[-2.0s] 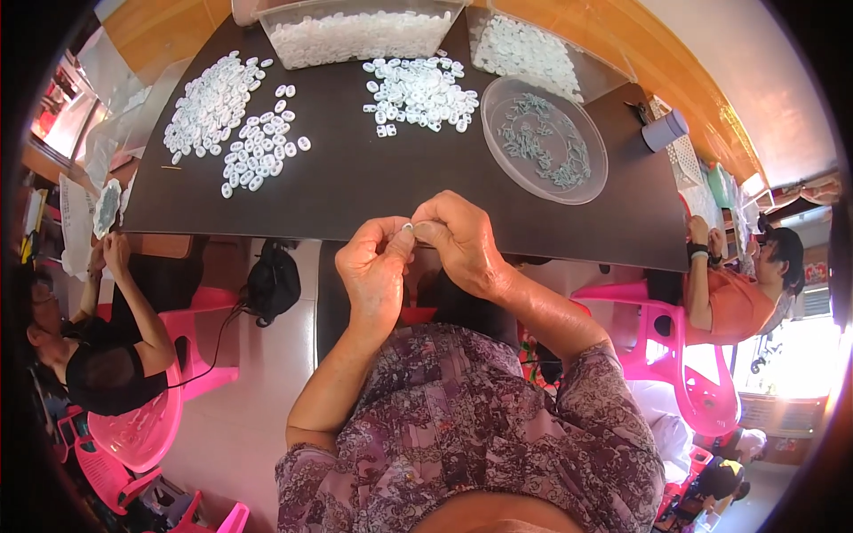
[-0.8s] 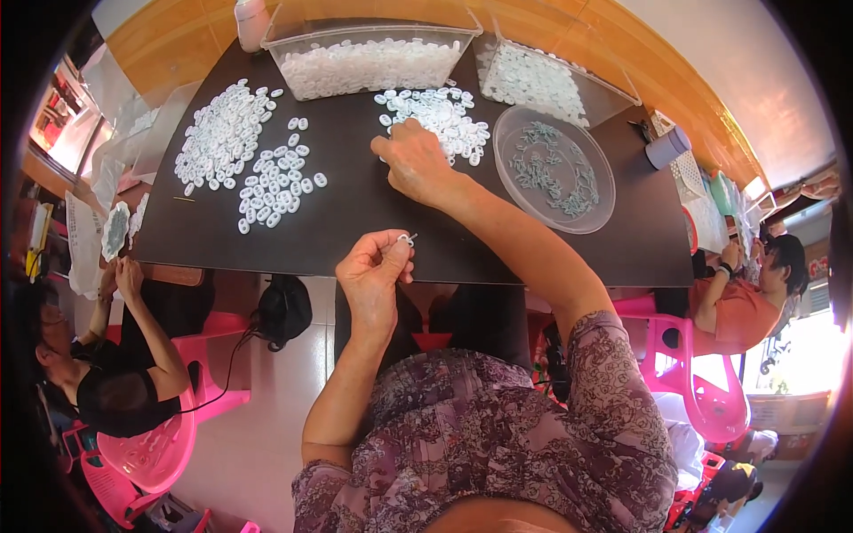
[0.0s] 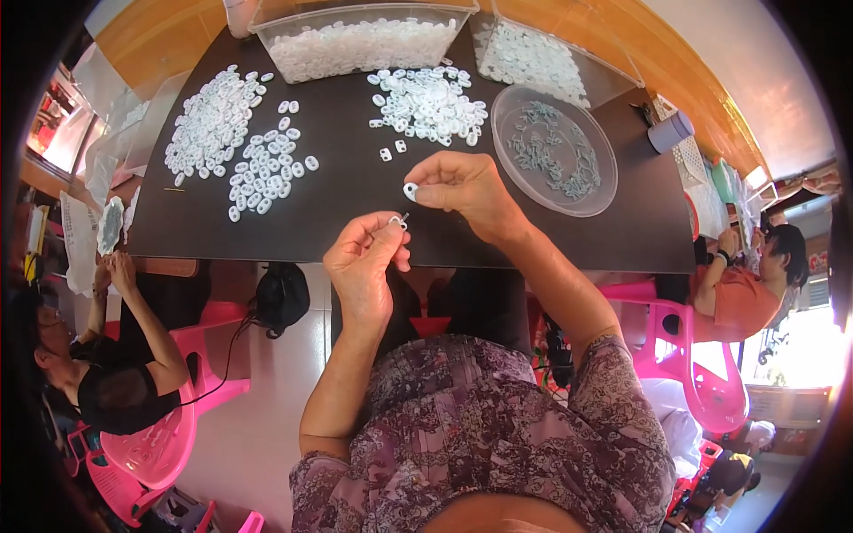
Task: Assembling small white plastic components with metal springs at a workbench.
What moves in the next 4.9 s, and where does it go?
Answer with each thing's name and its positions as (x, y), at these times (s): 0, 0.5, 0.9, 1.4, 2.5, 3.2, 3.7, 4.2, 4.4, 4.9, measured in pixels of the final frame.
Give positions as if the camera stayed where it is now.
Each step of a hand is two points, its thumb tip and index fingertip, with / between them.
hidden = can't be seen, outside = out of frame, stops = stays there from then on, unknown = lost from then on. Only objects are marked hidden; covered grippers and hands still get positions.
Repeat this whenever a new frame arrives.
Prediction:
white plastic two-hole piece: (397, 223) (408, 231) (405, 235) (408, 235) (415, 242) (423, 246) (421, 250) (420, 254) stops
white plastic two-hole shell: (411, 191) (414, 213) (413, 221) (412, 226) (414, 232) (424, 237) (420, 240) (420, 245) stops
left hand: (395, 223)/(396, 217) (405, 231)/(402, 226) (404, 234)/(402, 229) (408, 236)/(404, 225) (410, 238)/(408, 219) (415, 242)/(413, 224) (413, 250)/(411, 231) (412, 253)/(411, 232) (409, 254)/(411, 238) (405, 255)/(408, 239)
right hand: (418, 193)/(411, 181) (424, 213)/(416, 206) (423, 221)/(414, 213) (424, 227)/(412, 217) (423, 248)/(418, 230) (429, 251)/(427, 228) (425, 257)/(424, 231) (424, 261)/(426, 235) (425, 261)/(427, 235) (418, 267)/(425, 239)

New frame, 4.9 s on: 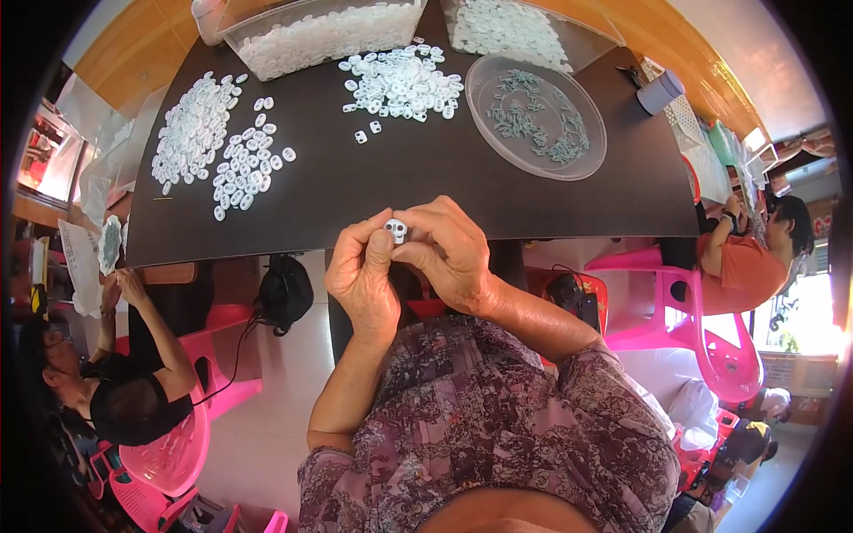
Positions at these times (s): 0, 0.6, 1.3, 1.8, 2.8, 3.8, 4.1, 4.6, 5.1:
white plastic two-hole piece: (397, 237) (393, 244) (398, 235) (446, 155) hidden hidden hidden hidden hidden
white plastic two-hole shell: (396, 228) (393, 236) (398, 232) (446, 150) hidden hidden hidden hidden hidden
white plastic two-hole piece: (360, 136) (360, 136) (360, 136) (360, 136) (371, 170) (399, 195) (402, 203) (406, 217) (405, 220)
left hand: (383, 233)/(386, 218) (379, 243)/(386, 228) (387, 236)/(390, 230) (350, 147)/(355, 129) (363, 173)/(361, 169) (396, 196)/(394, 189) (403, 201)/(403, 194) (406, 214)/(409, 213) (406, 219)/(410, 219)
right hand: (400, 245)/(402, 215) (394, 247)/(402, 223) (402, 235)/(404, 220) (457, 153)/(456, 139) (519, 131)/(517, 128) (521, 131)/(525, 132) (466, 181)/(462, 173) (425, 213)/(424, 203) (420, 221)/(418, 207)

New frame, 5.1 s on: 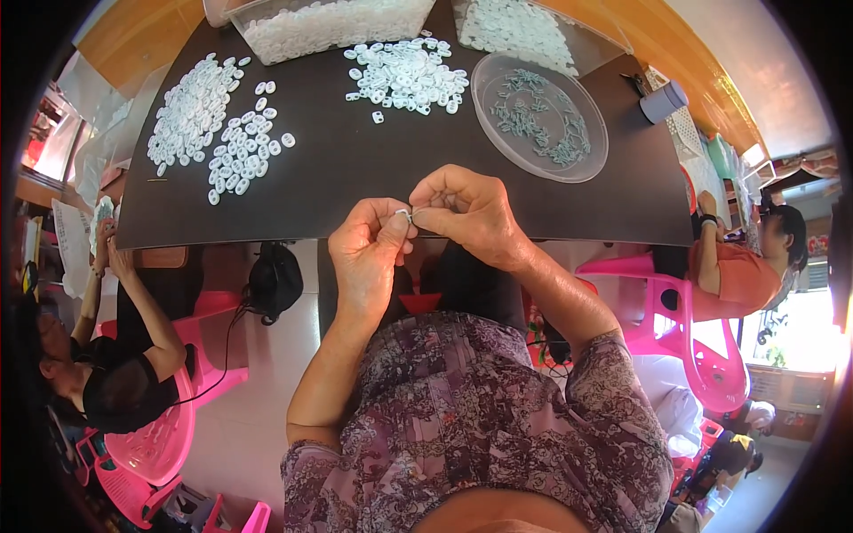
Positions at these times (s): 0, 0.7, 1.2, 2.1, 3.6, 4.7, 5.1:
white plastic two-hole piece: (404, 213) (395, 209) (392, 208) (382, 194) (377, 194) (392, 199) (399, 203)
small metal spring: (412, 211) hidden hidden (392, 190) (386, 190) (400, 196) (406, 199)
white plastic two-hole shell: hidden hidden hidden hidden (399, 191) (419, 189) (416, 190)
left hand: (404, 213)/(408, 212) (398, 211)/(404, 211) (395, 208)/(403, 207) (378, 192)/(387, 189) (373, 193)/(380, 190) (386, 199)/(392, 195) (395, 204)/(397, 193)
right hand: (419, 216)/(417, 201) (412, 213)/(408, 206) (413, 204)/(412, 200) (425, 101)/(426, 95) (407, 195)/(400, 186) (427, 184)/(420, 177) (426, 187)/(417, 180)

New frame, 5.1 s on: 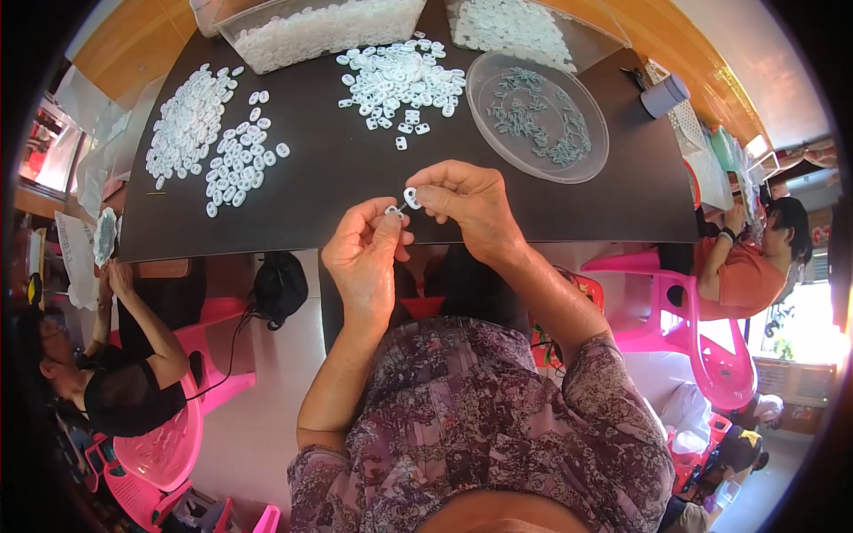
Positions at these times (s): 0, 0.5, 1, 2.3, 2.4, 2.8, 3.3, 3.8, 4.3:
white plastic two-hole piece: (393, 212) (393, 213) hidden (403, 217) (403, 217) (407, 216) (409, 222) stops
white plastic two-hole shell: (412, 197) (409, 200) (406, 203) (404, 209) (405, 209) (406, 207) (410, 213) stops
right hand: (421, 193)/(412, 187) (417, 194)/(410, 192) (413, 197)/(405, 190) (416, 203)/(406, 199) (417, 204)/(408, 199) (415, 226)/(406, 198) stops

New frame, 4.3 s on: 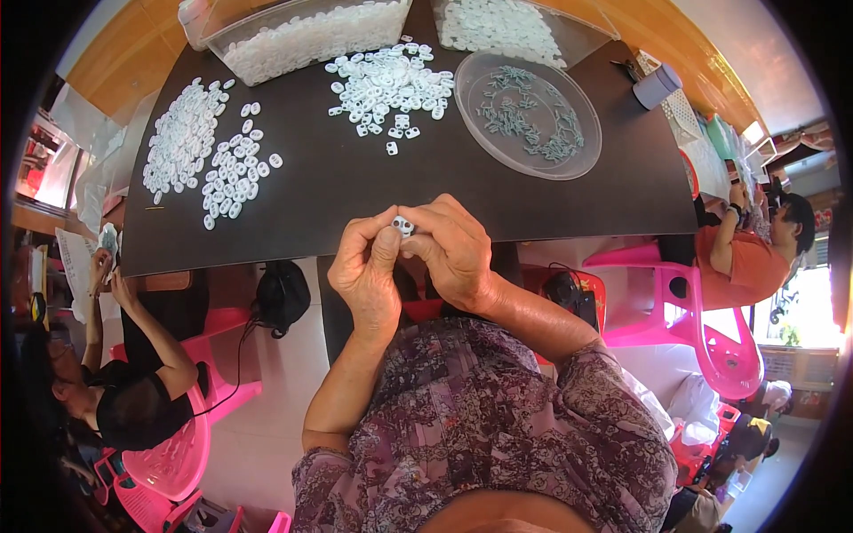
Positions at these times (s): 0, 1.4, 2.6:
white plastic two-hole piece: (405, 232) (403, 240) (390, 247)
white plastic two-hole shell: (403, 224) (402, 233) (389, 240)
left hand: (396, 230)/(394, 210) (389, 239)/(393, 223) (377, 246)/(378, 229)
right hand: (412, 236)/(406, 206) (405, 242)/(407, 219) (395, 253)/(392, 228)

